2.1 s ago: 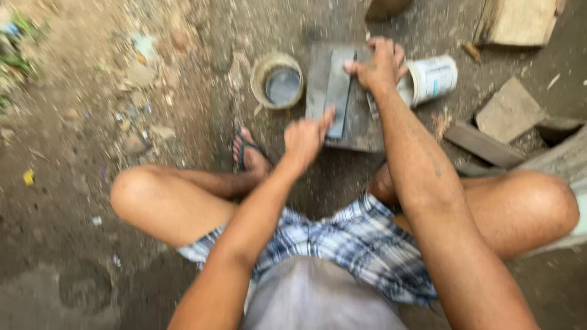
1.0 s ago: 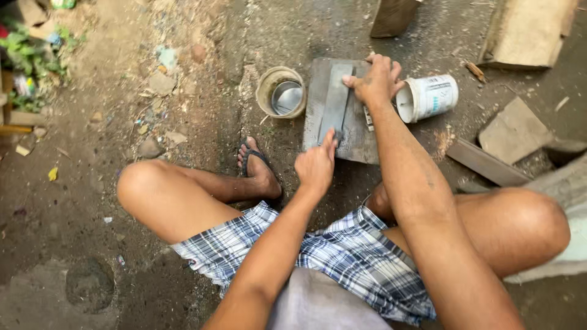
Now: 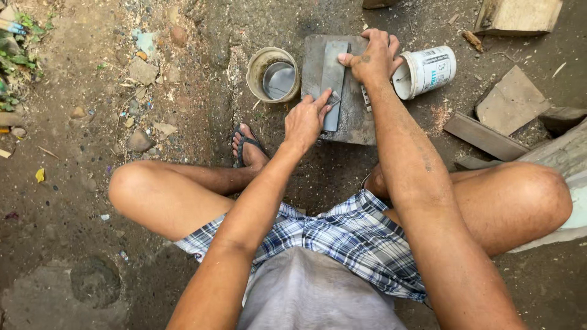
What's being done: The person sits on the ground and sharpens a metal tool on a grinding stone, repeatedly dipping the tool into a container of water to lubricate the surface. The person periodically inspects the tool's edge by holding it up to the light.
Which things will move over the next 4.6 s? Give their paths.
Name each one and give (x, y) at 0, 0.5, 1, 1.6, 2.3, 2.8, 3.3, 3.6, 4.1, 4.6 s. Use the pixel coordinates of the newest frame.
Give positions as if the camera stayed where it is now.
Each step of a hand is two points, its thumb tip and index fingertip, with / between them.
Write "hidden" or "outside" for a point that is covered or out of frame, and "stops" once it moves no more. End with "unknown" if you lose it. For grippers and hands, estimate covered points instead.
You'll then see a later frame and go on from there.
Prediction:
small flat metal blade: (330, 100) (332, 109) (331, 124) (330, 124) (325, 105) (328, 128) (325, 122) (323, 127) (329, 102) (328, 114)
left hand: (330, 110)/(331, 93) (330, 120)/(331, 104) (334, 123)/(336, 105) (333, 121)/(333, 103) (323, 115)/(326, 99) (329, 128)/(328, 110) (326, 130)/(324, 112) (325, 128)/(323, 109) (328, 116)/(328, 100) (330, 125)/(333, 109)

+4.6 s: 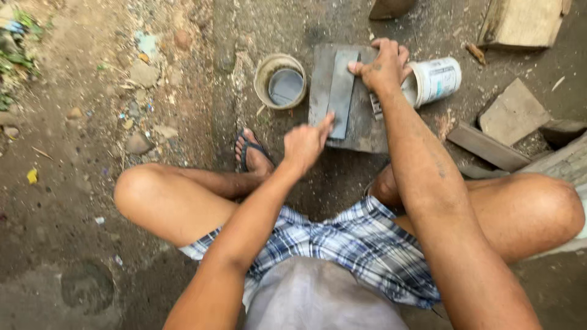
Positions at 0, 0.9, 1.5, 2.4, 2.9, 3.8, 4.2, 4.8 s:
small flat metal blade: (331, 122) (331, 112) (340, 111) (330, 117) (332, 124) (307, 103) (294, 92) (330, 111)
left hand: (333, 133)/(336, 117) (329, 124)/(330, 112) (341, 120)/(344, 106) (333, 128)/(333, 112) (331, 121)/(333, 104) (286, 94)/(288, 95) (307, 105)/(309, 97) (332, 119)/(333, 111)
right hand: (348, 70)/(372, 47) (344, 66)/(368, 43) (355, 65)/(378, 43) (342, 71)/(368, 45) (348, 66)/(374, 40) (359, 86)/(384, 59) (353, 80)/(378, 54) (408, 32)/(419, 28)

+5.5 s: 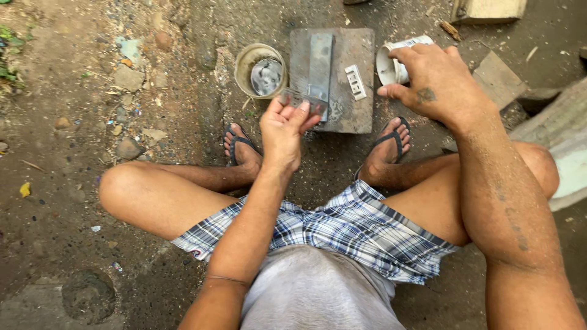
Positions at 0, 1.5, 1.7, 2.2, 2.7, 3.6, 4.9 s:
small flat metal blade: (304, 102) (330, 117) (334, 120) (323, 128) (326, 134) (325, 142) (308, 124)
left hand: (309, 105)/(304, 93) (321, 107)/(319, 93) (315, 109)/(325, 101) (310, 118)/(320, 97) (322, 151)/(330, 91) (317, 144)/(332, 105) (317, 125)/(313, 104)
right hand: (381, 94)/(394, 50) (390, 98)/(403, 57) stops

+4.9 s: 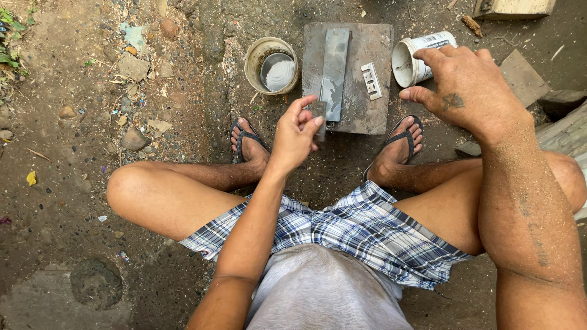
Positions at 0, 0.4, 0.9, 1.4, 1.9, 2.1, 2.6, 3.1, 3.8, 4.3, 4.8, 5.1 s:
small flat metal blade: (318, 120) (324, 111) (322, 111) (331, 100) (329, 109) (332, 91) (329, 88) (331, 106) (328, 89) (325, 112) (335, 81) (334, 84)
left hand: (328, 122)/(324, 100) (315, 121)/(319, 102) (322, 114)/(319, 99) (328, 113)/(327, 97) (328, 106)/(329, 91) (327, 103)/(327, 88) (327, 102)/(331, 87) (327, 107)/(327, 97) (327, 102)/(327, 93) (327, 107)/(327, 95) (329, 104)/(330, 90) (331, 103)/(330, 91)
right hand: (405, 98)/(421, 54) (404, 97)/(421, 52) (400, 98)/(418, 48) (399, 99)/(416, 51) (392, 95)/(407, 49) (386, 94)/(402, 59) (385, 96)/(399, 53) (385, 101)/(401, 55) (387, 102)/(402, 58) (388, 103)/(403, 55) (397, 89)/(409, 84) (398, 87)/(399, 66)

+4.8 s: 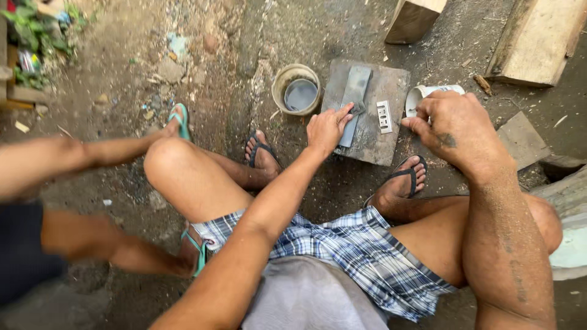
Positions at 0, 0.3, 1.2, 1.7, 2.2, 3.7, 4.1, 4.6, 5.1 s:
small flat metal blade: (354, 111) (352, 113) (346, 122) (347, 118) (347, 121) (339, 134) (341, 117) (339, 128) (353, 107)
right hand: (411, 124)/(422, 122) (412, 122)/(415, 105) (402, 127)/(418, 96) (403, 130)/(417, 97) (405, 127)/(420, 93) (403, 133)/(419, 97) (404, 128)/(420, 93) (402, 129)/(418, 96) (409, 121)/(424, 88)

